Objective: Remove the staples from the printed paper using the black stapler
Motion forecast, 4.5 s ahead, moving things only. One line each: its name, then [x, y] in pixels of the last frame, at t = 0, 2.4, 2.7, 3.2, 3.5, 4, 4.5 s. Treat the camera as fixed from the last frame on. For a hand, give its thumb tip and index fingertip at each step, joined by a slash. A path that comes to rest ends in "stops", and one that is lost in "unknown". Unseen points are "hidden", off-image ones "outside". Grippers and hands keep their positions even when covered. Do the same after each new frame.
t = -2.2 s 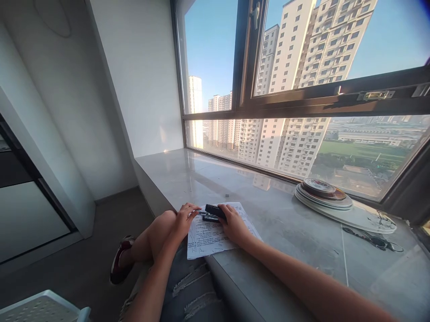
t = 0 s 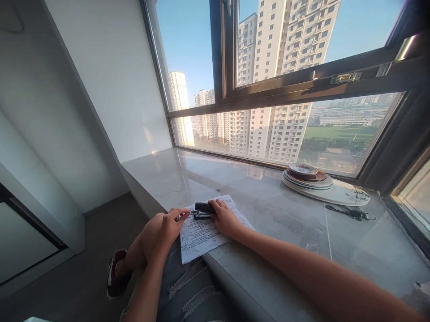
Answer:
black stapler: [205, 210] [198, 223] [198, 223] [201, 223] [247, 195] [251, 203] [249, 203]
left hand: [189, 213]/[191, 211] [169, 211]/[174, 213] [181, 215]/[187, 213] [185, 218]/[189, 218] stops
right hand: [213, 214]/[207, 206] [194, 206]/[189, 201] [197, 199]/[196, 199] [205, 225]/[200, 213] [247, 197]/[243, 188] [251, 207]/[243, 201] [240, 205]/[238, 203]

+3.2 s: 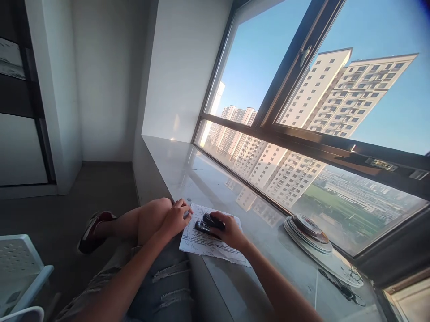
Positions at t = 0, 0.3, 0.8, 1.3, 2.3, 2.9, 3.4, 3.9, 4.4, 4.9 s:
black stapler: [210, 224] [255, 221] [260, 230] [256, 229] [255, 227] [252, 226] [250, 227] [259, 227] stops
right hand: [211, 229]/[209, 215] [253, 222]/[250, 212] [256, 233]/[248, 224] [245, 227]/[243, 224] [246, 227]/[243, 224] [245, 228]/[242, 226] [242, 232]/[240, 230] [253, 232]/[252, 226] stops

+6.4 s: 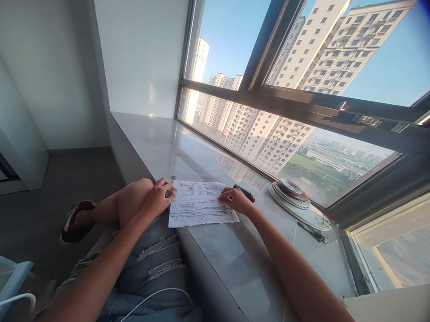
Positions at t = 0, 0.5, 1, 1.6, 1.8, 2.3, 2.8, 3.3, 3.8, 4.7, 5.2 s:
black stapler: [245, 194] [245, 194] [245, 194] [245, 194] [237, 194] [222, 194] [219, 197] [229, 193] [238, 188] [206, 182] [196, 200]

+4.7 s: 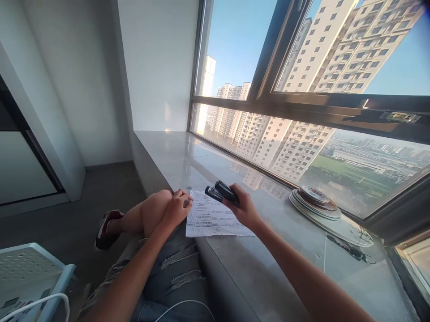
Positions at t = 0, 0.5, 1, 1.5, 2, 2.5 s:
black stapler: [223, 194] [214, 210] [214, 211] [204, 205] [213, 203] [209, 207]
left hand: [190, 201]/[194, 202] [191, 201]/[195, 201] [189, 195]/[197, 193] [178, 188]/[188, 187] [184, 199]/[185, 194] [203, 200]/[203, 193]
right hand: [223, 201]/[225, 198] [219, 208]/[216, 209] [225, 209]/[217, 204] [216, 215]/[204, 206] [221, 209]/[213, 198] [210, 209]/[206, 196]

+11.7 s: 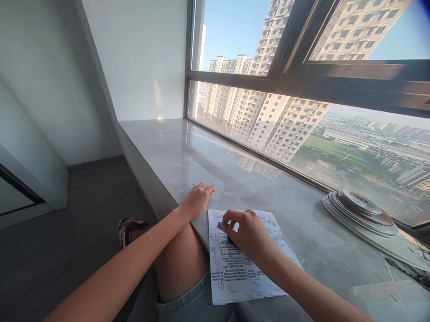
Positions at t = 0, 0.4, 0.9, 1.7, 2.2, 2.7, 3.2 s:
black stapler: [236, 237] [240, 236] [248, 239] [247, 239] [250, 236] [255, 236] [284, 219]
left hand: [206, 195]/[215, 193] [218, 224]/[227, 219] [219, 230]/[225, 227] [216, 225]/[221, 225] [218, 219]/[223, 219] [238, 231]/[248, 222] [220, 205]/[214, 203]
right hand: [228, 224]/[224, 227] [227, 224]/[222, 226] [228, 226]/[223, 226] [225, 228]/[220, 226] [251, 242]/[248, 229] [258, 241]/[254, 231] [285, 219]/[280, 203]

